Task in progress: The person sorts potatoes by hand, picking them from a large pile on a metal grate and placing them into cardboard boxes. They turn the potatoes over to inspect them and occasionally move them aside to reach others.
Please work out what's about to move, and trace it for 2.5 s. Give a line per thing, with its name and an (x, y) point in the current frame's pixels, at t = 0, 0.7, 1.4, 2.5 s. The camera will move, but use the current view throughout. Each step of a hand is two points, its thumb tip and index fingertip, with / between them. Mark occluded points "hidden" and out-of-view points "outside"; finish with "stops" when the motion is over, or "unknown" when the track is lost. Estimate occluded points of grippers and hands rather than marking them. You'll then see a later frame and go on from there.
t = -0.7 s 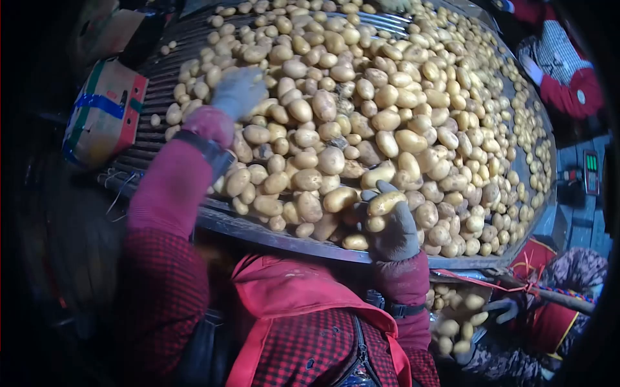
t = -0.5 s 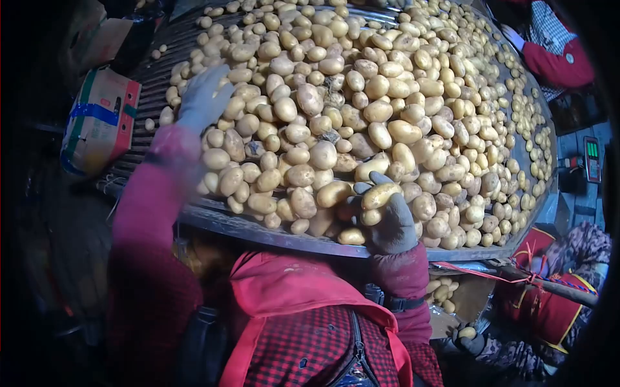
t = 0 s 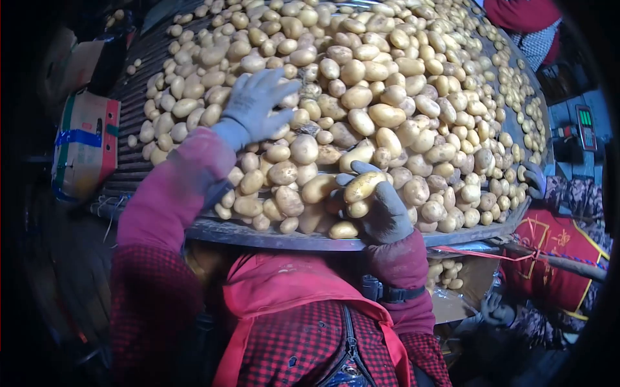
small dark rotten potato: (310, 91) (312, 91) (286, 123) hidden
left hand: (286, 113)/(291, 82) (295, 95)/(304, 85) (277, 131)/(283, 125) (134, 178)/(130, 165)
right hand: (384, 182)/(353, 166) (395, 182)/(360, 165) (388, 180)/(359, 165) (391, 193)/(359, 186)

